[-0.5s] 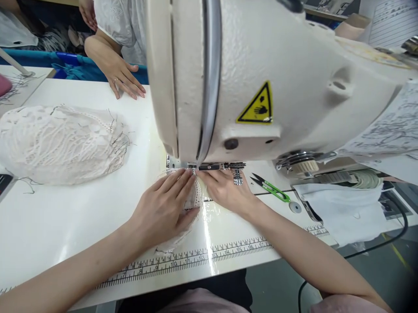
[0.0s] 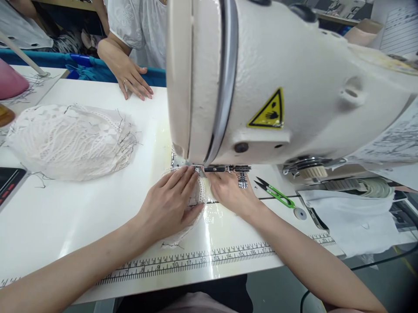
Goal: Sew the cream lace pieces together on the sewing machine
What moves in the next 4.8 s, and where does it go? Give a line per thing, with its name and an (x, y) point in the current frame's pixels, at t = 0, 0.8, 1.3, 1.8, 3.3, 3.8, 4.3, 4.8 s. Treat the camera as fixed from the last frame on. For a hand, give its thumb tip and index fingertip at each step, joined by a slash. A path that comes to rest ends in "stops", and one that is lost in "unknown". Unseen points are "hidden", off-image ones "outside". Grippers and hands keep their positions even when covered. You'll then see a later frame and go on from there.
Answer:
cream lace piece: (187, 209) (191, 198) (180, 194) (189, 190) (186, 181) (179, 178) (179, 173) (180, 171)
left hand: (202, 202)/(198, 173) (204, 201)/(200, 173) (166, 232)/(178, 222) (187, 197)/(191, 202) (187, 195)/(202, 188) (178, 196)/(189, 191) (173, 193)/(188, 184) (183, 193)/(194, 175)
right hand: (214, 178)/(202, 165) (217, 181)/(202, 173) (211, 196)/(205, 202) (209, 195)/(201, 196) (210, 188)/(201, 184) (199, 193)/(191, 193) (202, 188)/(192, 188) (206, 185)/(195, 184)

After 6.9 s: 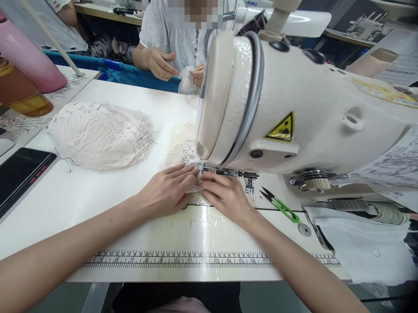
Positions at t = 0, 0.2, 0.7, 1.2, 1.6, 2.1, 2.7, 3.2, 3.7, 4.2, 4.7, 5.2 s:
cream lace piece: (186, 160) (186, 159) (186, 158) (189, 160) (190, 158) (190, 162) (186, 154) stops
left hand: (188, 188)/(200, 180) (189, 190)/(203, 177) (190, 189)/(202, 177) (199, 190)/(204, 176) (201, 191)/(207, 175) (199, 192)/(211, 183) (190, 188)/(201, 181) (192, 188)/(202, 180) (196, 187)/(202, 177) (202, 191)/(203, 176) stops
right hand: (203, 189)/(198, 185) (205, 188)/(200, 189) (205, 189)/(199, 190) (209, 186)/(202, 187) (214, 184)/(209, 183) (217, 182)/(209, 179) (207, 187)/(200, 189) (208, 187)/(201, 190) (211, 184)/(202, 186) (211, 184)/(204, 182) (212, 180)/(206, 175) (207, 187)/(205, 178)

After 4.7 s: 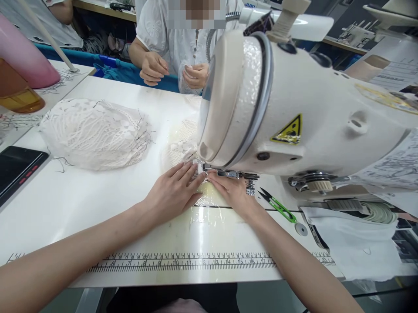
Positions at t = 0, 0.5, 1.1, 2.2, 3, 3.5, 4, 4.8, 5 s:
cream lace piece: (95, 133) (95, 133) (95, 133) (99, 136) (195, 213) (189, 204) (190, 202) (185, 192) (184, 189)
left hand: (203, 191)/(204, 174) (200, 191)/(202, 175) (202, 190)/(201, 173) (128, 136)/(131, 128) (203, 223)/(207, 205) (195, 192)/(206, 179) (197, 186)/(205, 175) (180, 240)/(190, 208) (163, 223)/(174, 216)
right hand: (211, 181)/(205, 176) (207, 188)/(204, 179) (204, 189)/(202, 173) (216, 188)/(209, 181) (220, 189)/(206, 186) (223, 186)/(206, 186) unknown

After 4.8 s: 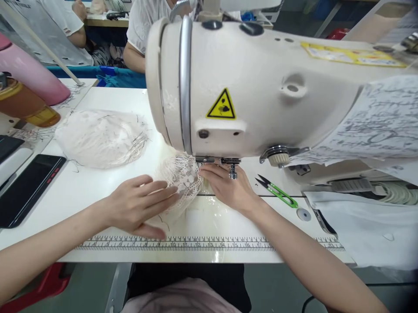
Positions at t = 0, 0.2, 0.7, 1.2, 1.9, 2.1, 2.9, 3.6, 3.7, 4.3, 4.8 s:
cream lace piece: (178, 183) (177, 180) (184, 174) (185, 174) (186, 175) (186, 174) (183, 172) (180, 169) (180, 169) (177, 164) (176, 162)
left hand: (173, 224)/(182, 197) (157, 210)/(167, 204) (178, 174)/(184, 179) (181, 181)/(197, 171) (185, 183)/(198, 170) (187, 184)/(199, 169) (183, 182)/(198, 175) (181, 180)/(192, 169) (183, 180)/(192, 169) (189, 182)/(193, 168) (191, 180)/(195, 168)
right hand: (216, 176)/(201, 174) (213, 180)/(198, 179) (203, 181)/(196, 178) (205, 179)/(195, 183) (203, 180)/(194, 182) (206, 178)/(200, 180) (206, 176)/(198, 176) (199, 179)/(195, 182) (200, 179)/(195, 181) (206, 176)/(199, 175) (207, 173)/(200, 170)

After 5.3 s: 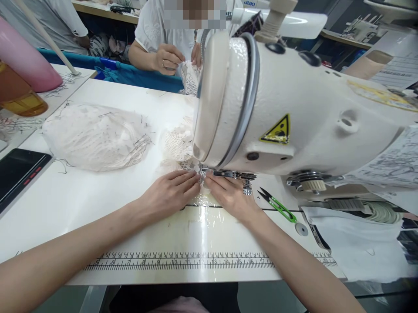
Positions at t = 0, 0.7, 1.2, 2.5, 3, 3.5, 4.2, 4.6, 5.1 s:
cream lace piece: (186, 170) (189, 178) (187, 175) (187, 180) (188, 179) (190, 178) (187, 175) (185, 172) (183, 167)
left hand: (192, 188)/(200, 185) (184, 191)/(185, 194) (190, 195)/(182, 201) (184, 194)/(199, 177) (193, 195)/(199, 176) (192, 199)/(203, 178) (192, 190)/(196, 185) (191, 187)/(197, 181) (191, 189)/(201, 177)
right hand: (214, 184)/(203, 181) (197, 201)/(195, 199) (195, 204)/(192, 208) (199, 200)/(194, 204) (208, 196)/(200, 201) (214, 190)/(208, 192) (206, 191)/(199, 194) (207, 187)/(199, 189) (208, 185)/(202, 182)

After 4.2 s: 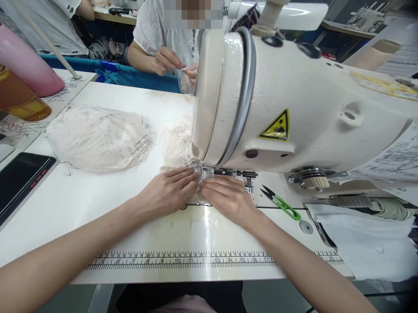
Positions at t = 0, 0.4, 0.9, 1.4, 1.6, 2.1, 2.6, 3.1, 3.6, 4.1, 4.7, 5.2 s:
cream lace piece: (187, 175) (186, 171) (184, 166) (182, 164) (182, 164) (182, 162) (182, 161) (180, 159) (179, 164) stops
cream lace piece: (99, 139) (99, 139) (99, 139) (99, 139) (99, 139) (99, 139) (99, 139) (99, 139) (89, 138) (79, 146) (180, 252) (192, 225)
left hand: (193, 189)/(198, 184) (192, 186)/(198, 180) (192, 188)/(202, 176) (194, 189)/(203, 176) (195, 188)/(203, 174) (195, 186)/(201, 173) (195, 185)/(201, 173) (193, 186)/(200, 170) (125, 141)/(129, 143) (52, 114)/(70, 118) (185, 190)/(187, 188) (205, 204)/(211, 189)
right hand: (207, 190)/(200, 193) (208, 186)/(200, 188) (210, 183)/(203, 181) (210, 178)/(205, 175) (210, 177)/(207, 173) (208, 185)/(205, 177) (207, 185)/(203, 175) (210, 184)/(207, 176) (218, 184)/(212, 176) (215, 181)/(213, 175) (222, 174)/(217, 170) (223, 183)/(208, 181)

